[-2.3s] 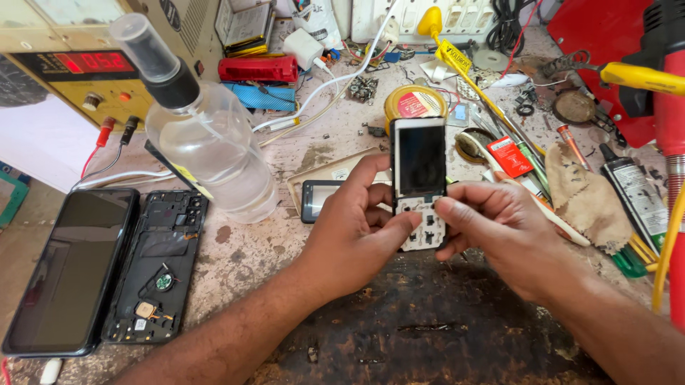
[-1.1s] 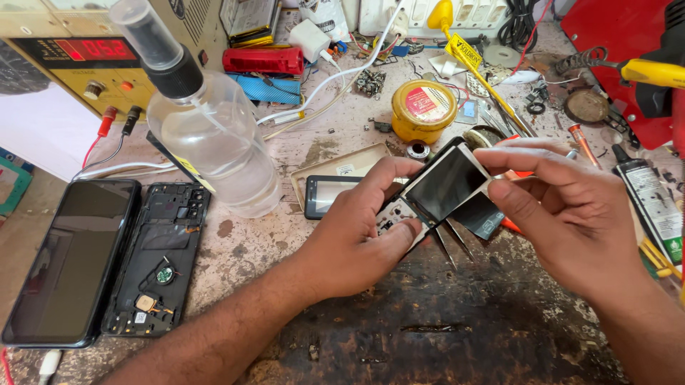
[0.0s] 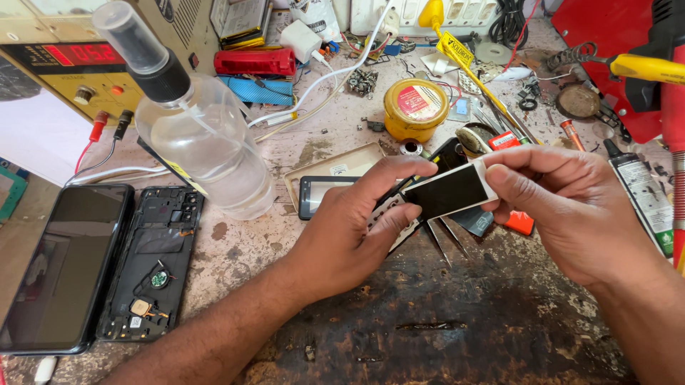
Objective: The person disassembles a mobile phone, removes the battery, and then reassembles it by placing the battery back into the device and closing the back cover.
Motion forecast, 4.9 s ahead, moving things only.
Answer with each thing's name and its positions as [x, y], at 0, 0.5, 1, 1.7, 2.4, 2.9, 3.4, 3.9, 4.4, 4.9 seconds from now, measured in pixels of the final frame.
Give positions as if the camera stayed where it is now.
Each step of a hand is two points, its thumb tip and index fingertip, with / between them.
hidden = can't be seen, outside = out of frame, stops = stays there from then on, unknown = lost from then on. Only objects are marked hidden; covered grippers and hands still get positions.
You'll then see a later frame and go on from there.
keypad phone body with screen: [423, 199] [417, 200] [411, 200] [419, 200] [419, 201] [419, 205] [419, 199] [422, 198] [424, 192] [409, 186]
left hand: [416, 215]/[427, 165] [412, 217]/[423, 167] [406, 207]/[416, 177] [409, 202]/[424, 167] [411, 204]/[422, 161] [412, 210]/[416, 164] [411, 206]/[419, 161] [413, 203]/[419, 159] [411, 197]/[417, 157] [403, 199]/[400, 157]
right hand: [500, 175]/[481, 166] [492, 180]/[475, 171] [489, 183]/[467, 170] [498, 178]/[469, 153] [493, 181]/[459, 154] [480, 190]/[466, 156] [473, 200]/[464, 160] [471, 200]/[468, 153] [469, 199]/[470, 148] [434, 215]/[446, 173]

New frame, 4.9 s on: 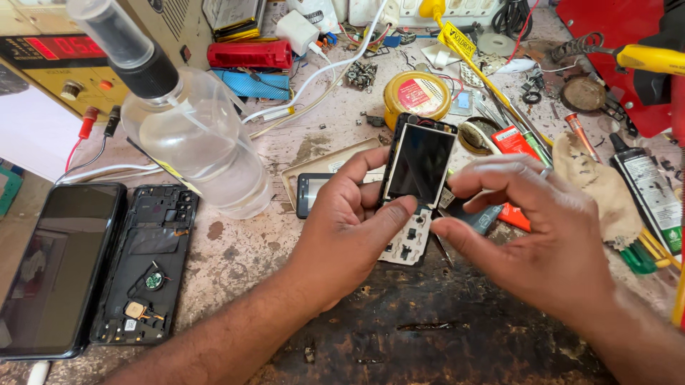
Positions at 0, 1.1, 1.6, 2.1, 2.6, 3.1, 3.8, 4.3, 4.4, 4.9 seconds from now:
keypad phone body with screen: [415, 190] [413, 193] [411, 196] [398, 194] [417, 200] [434, 210] [435, 225] [430, 231] [424, 233] [420, 226]
left hand: [409, 205]/[406, 159] [409, 207]/[415, 166] [411, 208]/[410, 168] [396, 203]/[396, 159] [390, 179]/[413, 169] [413, 201]/[439, 185] [421, 216]/[449, 202] [422, 207]/[437, 212] [419, 197]/[430, 212] [396, 184]/[424, 196]
right hand: [443, 223]/[456, 178] [454, 217]/[452, 191] [438, 217]/[444, 201] [461, 220]/[466, 216] [491, 178]/[480, 158] [502, 179]/[491, 153] [476, 192]/[467, 164] [473, 199]/[456, 176] [466, 206]/[446, 177] [502, 167]/[489, 185]

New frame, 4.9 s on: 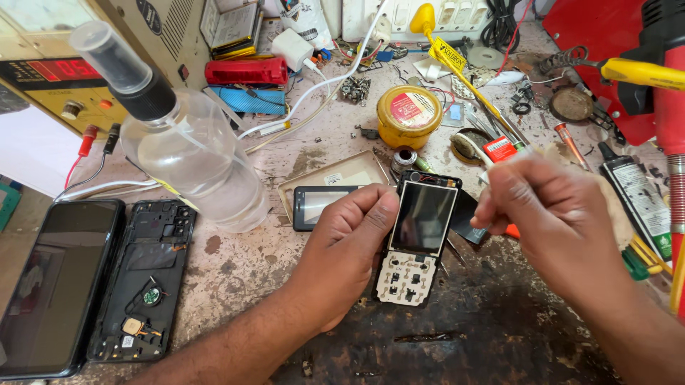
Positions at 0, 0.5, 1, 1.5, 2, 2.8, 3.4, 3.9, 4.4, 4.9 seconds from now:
keypad phone body with screen: [416, 238] [419, 246] [418, 236] [418, 238] [410, 281] outside outside outside outside outside
phone front cover with window and keypad: [324, 206] [324, 206] [324, 206] [324, 206] [324, 206] [355, 242] [394, 267] [400, 276] [414, 277] [413, 276]
left hand: [393, 198]/[420, 209] [400, 208]/[427, 213] [427, 266]/[424, 189] [429, 266]/[427, 196] [423, 309]/[419, 230] outside outside outside outside outside
right hand: [495, 179]/[483, 196] [468, 199]/[465, 176] [462, 216]/[459, 179] [457, 223]/[455, 186] [453, 263]/[451, 205] outside/[356, 378] outside outside outside outside

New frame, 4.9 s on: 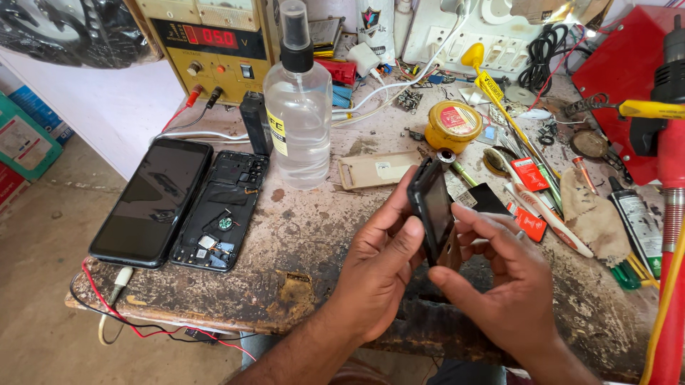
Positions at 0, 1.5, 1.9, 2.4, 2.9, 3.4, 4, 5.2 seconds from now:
keypad phone body with screen: [427, 216] [431, 235] [425, 236] [437, 232] [490, 199] [489, 174] [475, 131] [470, 155]
phone front cover with window and keypad: [440, 216] [446, 232] [453, 232] [449, 232] [477, 203] [470, 184] [457, 165] [451, 205]
left hand: [416, 222]/[418, 175] [432, 231]/[412, 179] [432, 240]/[409, 182] [447, 224]/[424, 172] [504, 188]/[493, 136] [507, 158]/[499, 118] [479, 112]/[476, 98] [476, 113]/[479, 109]
right hand: [435, 272]/[459, 209] [453, 272]/[452, 220] [450, 274]/[447, 215] [457, 265]/[456, 208] [493, 240]/[518, 157] [493, 209]/[520, 121] [490, 143]/[486, 112] [497, 127]/[487, 123]

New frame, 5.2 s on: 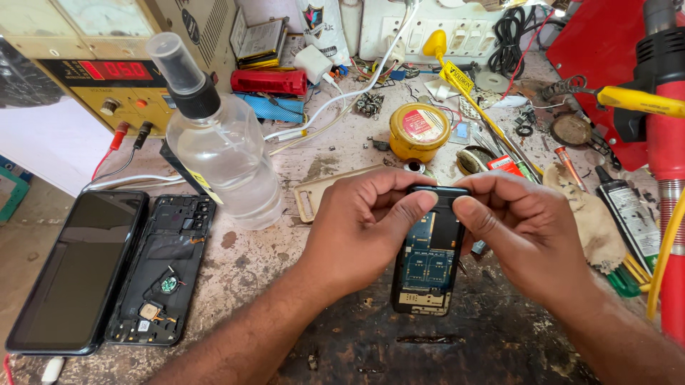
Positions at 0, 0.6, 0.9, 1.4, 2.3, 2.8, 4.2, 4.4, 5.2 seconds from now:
keypad phone body with screen: [429, 252] [446, 218] [448, 210] [467, 187] [446, 214] [464, 203] [454, 201] [456, 201] [463, 201]
phone front cover with window and keypad: [430, 248] [451, 206] [452, 201] [467, 179] [446, 210] [464, 198] [454, 197] [456, 196] [465, 194]
left hand: [429, 202]/[434, 189] [445, 212]/[451, 186] [451, 217]/[458, 182] [445, 221]/[450, 171] [445, 224]/[451, 196] [437, 221]/[454, 186] [439, 225]/[443, 180] [435, 219]/[446, 183] [420, 204]/[433, 169]
right hand: [462, 208]/[449, 195] [472, 223]/[470, 186] [484, 205]/[482, 172] [513, 179]/[507, 149] [471, 220]/[477, 192] [486, 213]/[489, 182] [492, 204]/[488, 179] [498, 222]/[498, 178] [481, 201]/[481, 179]

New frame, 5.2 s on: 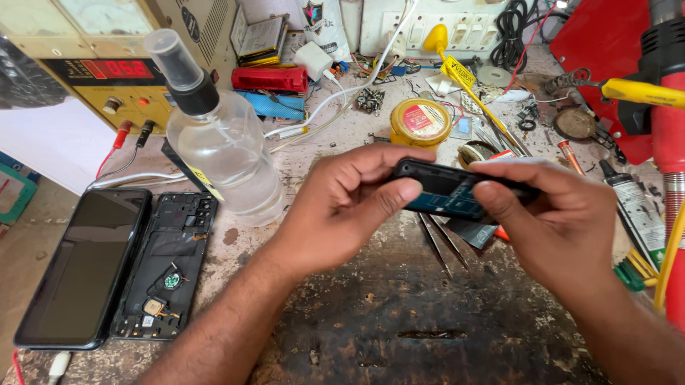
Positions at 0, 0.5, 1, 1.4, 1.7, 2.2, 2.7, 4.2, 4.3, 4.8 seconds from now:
keypad phone body with screen: [460, 191] [415, 189] [389, 236] [400, 272] [400, 282] [378, 298] [378, 298] [378, 298] [378, 298] [366, 299]
phone front cover with window and keypad: [462, 184] [415, 189] [389, 236] [400, 272] [400, 282] [378, 298] [378, 298] [378, 298] [378, 298] [366, 299]
black film with white tab: [472, 232] [472, 232] [472, 232] [491, 238] [490, 223] [443, 218] [433, 243] [447, 305] stops
left hand: [416, 193]/[429, 158] [382, 153]/[395, 141] [377, 188]/[391, 189] [398, 228]/[396, 218] [412, 228]/[402, 218] [424, 220]/[433, 197] [400, 237]/[416, 226] [333, 248]/[350, 223] [326, 241]/[346, 217] [348, 303]/[345, 259]
right hand: [478, 190]/[478, 169] [469, 197]/[446, 173] [515, 190]/[510, 172] [480, 234]/[494, 217] [490, 216]/[499, 195] [487, 213]/[481, 154] [455, 246]/[448, 228] [605, 271]/[612, 250] [598, 261]/[603, 256] [621, 241]/[613, 220]

